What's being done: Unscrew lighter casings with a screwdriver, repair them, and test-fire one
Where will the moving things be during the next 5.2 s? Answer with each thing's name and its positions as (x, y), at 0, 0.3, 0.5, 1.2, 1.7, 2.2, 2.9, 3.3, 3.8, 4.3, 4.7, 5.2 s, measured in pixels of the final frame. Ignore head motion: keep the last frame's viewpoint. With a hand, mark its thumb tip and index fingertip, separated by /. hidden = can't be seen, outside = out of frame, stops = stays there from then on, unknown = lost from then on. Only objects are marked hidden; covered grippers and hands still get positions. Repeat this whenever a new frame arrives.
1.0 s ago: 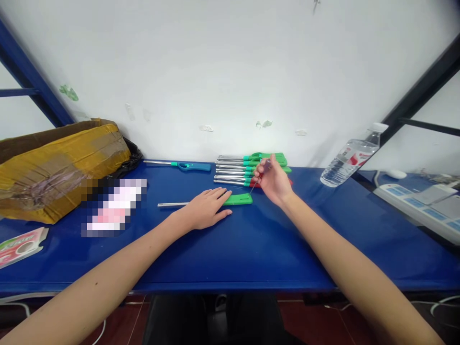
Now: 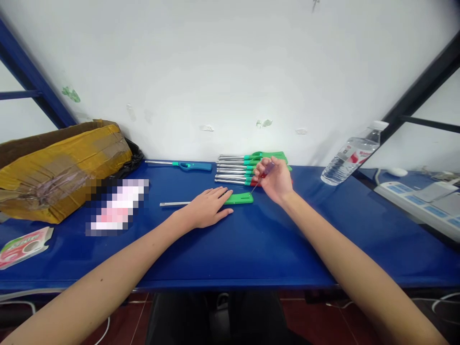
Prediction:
right hand: (271, 153)/(270, 166) (269, 148)/(265, 165) (275, 149)/(275, 172) (280, 148)/(273, 172) (275, 150)/(274, 171) (272, 149)/(268, 169) (284, 149)/(272, 174) (273, 151)/(267, 172) (275, 149)/(267, 166) (271, 151)/(267, 169) (279, 149)/(274, 173) (277, 149)/(273, 172)

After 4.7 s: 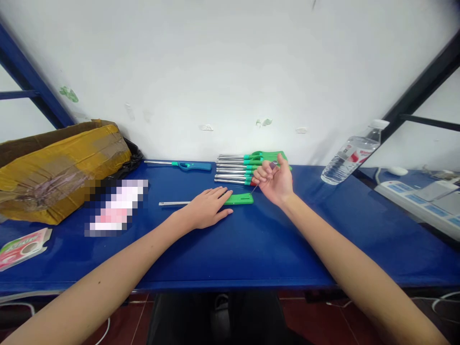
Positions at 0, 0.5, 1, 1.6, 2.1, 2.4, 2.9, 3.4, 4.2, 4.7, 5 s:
right hand: (279, 148)/(274, 173) (277, 148)/(273, 171) (275, 150)/(274, 171) (275, 148)/(273, 176) (269, 152)/(267, 167) (275, 150)/(272, 171) (277, 147)/(271, 174) (276, 147)/(272, 174) (268, 151)/(267, 163) (271, 150)/(268, 165) (274, 147)/(269, 170)

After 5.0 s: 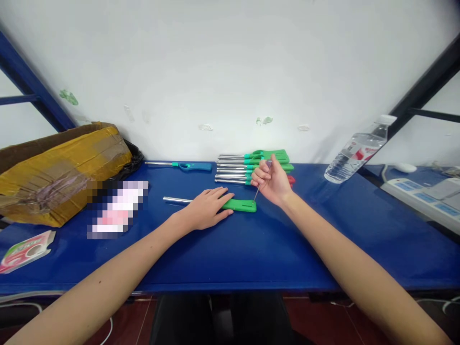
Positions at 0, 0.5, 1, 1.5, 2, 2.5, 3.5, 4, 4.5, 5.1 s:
small screwdriver: (264, 176) (277, 171) (267, 175) (266, 177) (266, 178) (266, 177) (265, 178) stops
right hand: (274, 146)/(270, 170) (282, 145)/(285, 169) (277, 151)/(280, 171) (270, 156)/(275, 174) (272, 158)/(275, 174) (270, 158)/(274, 175) (269, 158)/(271, 176) (267, 161)/(267, 178) (270, 162)/(267, 177) (266, 157)/(264, 176)

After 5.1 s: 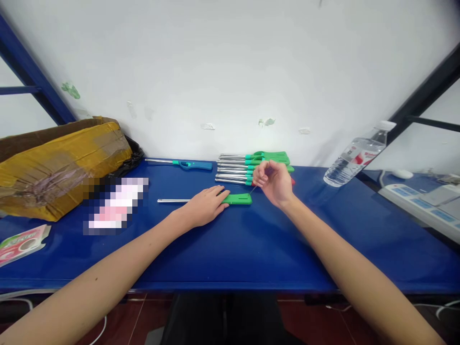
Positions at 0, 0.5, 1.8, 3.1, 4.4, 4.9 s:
small screwdriver: (263, 178) (263, 178) (261, 178) (252, 173) (257, 172) (256, 172)
right hand: (268, 157)/(265, 176) (269, 156)/(265, 171) (275, 151)/(266, 173) (255, 154)/(255, 164) (260, 147)/(260, 165) (258, 148)/(259, 165)

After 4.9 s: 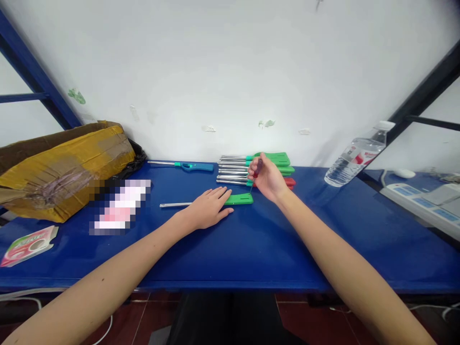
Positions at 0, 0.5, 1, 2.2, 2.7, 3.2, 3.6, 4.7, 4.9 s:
right hand: (259, 149)/(260, 165) (255, 155)/(256, 165) (259, 156)/(260, 163) (264, 147)/(263, 167) (262, 152)/(266, 168) (259, 152)/(260, 164) (264, 152)/(267, 167) (269, 145)/(269, 168) (266, 149)/(266, 162)

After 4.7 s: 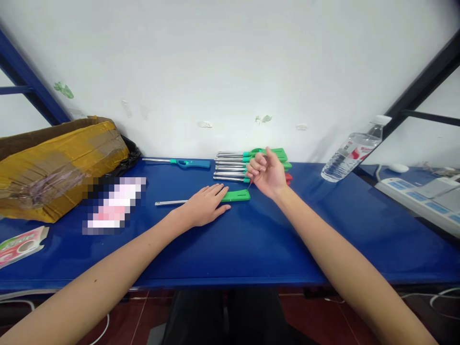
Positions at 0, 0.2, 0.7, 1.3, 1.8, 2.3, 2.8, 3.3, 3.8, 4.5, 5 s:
right hand: (266, 140)/(266, 164) (262, 145)/(263, 158) (266, 142)/(267, 161) (264, 140)/(265, 165) (264, 141)/(265, 165) (259, 144)/(260, 161) (255, 148)/(255, 159) (256, 151)/(258, 163) (262, 144)/(264, 169) (263, 143)/(264, 169) (261, 143)/(262, 165)

